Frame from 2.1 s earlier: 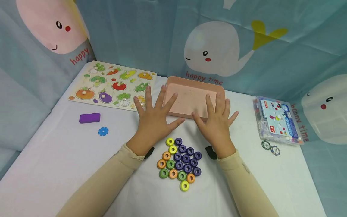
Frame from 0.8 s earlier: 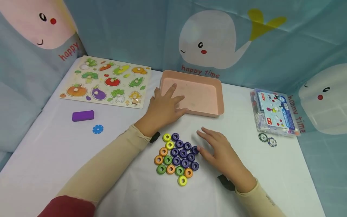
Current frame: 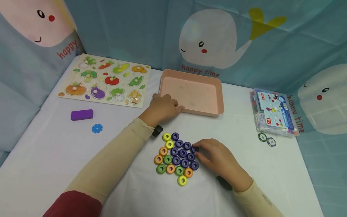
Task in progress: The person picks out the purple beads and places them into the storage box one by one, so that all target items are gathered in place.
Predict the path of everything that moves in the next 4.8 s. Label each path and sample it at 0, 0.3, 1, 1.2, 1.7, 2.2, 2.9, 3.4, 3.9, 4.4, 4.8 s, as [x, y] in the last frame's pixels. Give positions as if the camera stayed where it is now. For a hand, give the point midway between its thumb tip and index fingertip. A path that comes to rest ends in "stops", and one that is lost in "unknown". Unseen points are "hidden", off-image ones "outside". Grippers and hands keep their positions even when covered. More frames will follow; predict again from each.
purple ring bead: [195, 149] [199, 139] [206, 103] [206, 103] [200, 92] stops
purple ring bead: [175, 136] [175, 136] [175, 136] [175, 136] [175, 136] [174, 136] [201, 110] [207, 107] [200, 102] [197, 97] [197, 97]
right hand: [191, 151] [197, 139] [204, 104] [204, 103] [179, 131] [170, 139] [198, 113] [206, 107] [200, 102] [186, 141] [181, 148]

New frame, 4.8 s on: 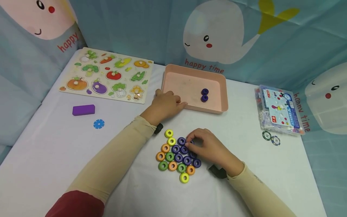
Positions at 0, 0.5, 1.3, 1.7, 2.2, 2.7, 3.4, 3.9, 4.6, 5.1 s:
purple ring bead: [190, 143] [192, 142] [206, 100] [204, 99] [203, 92] stops
purple ring bead: [182, 141] [182, 141] [182, 141] [182, 141] [181, 141] [187, 129] [204, 102] [204, 97] [201, 93] [201, 93]
right hand: [184, 146] [189, 143] [203, 101] [199, 105] [182, 145] [186, 133] [203, 103] [202, 99] [196, 152] [194, 159]

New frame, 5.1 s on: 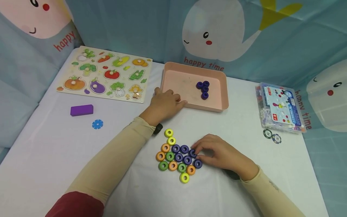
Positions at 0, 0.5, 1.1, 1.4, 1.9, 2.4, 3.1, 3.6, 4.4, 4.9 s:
purple ring bead: [193, 153] [205, 119] [206, 98] [205, 96] [202, 94] stops
purple ring bead: [198, 164] [198, 164] [198, 164] [198, 164] [198, 164] [197, 165] [206, 132] [212, 91] [208, 89] [208, 89]
right hand: [194, 159] [204, 124] [205, 100] [204, 98] [202, 110] [194, 171] [202, 135] [210, 92] [199, 110] [184, 154]

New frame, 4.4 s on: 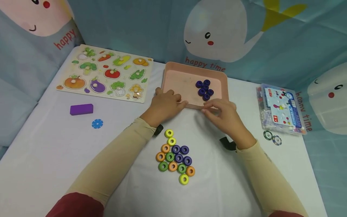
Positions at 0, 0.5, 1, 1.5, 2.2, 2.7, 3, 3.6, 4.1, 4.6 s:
purple ring bead: [184, 149] [184, 150] [208, 105] [206, 99] [206, 92] stops
purple ring bead: [187, 161] [187, 161] [187, 161] [187, 161] [187, 161] [186, 161] [186, 160] [203, 113] [206, 98] [203, 93]
right hand: [200, 111] [184, 155] [205, 110] [206, 101] [199, 109] [188, 166] [187, 167] [200, 118] [203, 99] [197, 111]

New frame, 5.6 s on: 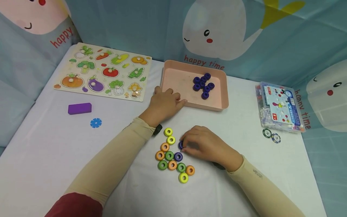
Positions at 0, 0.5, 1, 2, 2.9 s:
purple ring bead: [181, 145] [209, 101] [204, 96] stops
purple ring bead: [178, 157] [178, 157] [178, 157] [177, 157] [205, 101]
right hand: [181, 150] [205, 104] [201, 98] [176, 162] [202, 101]

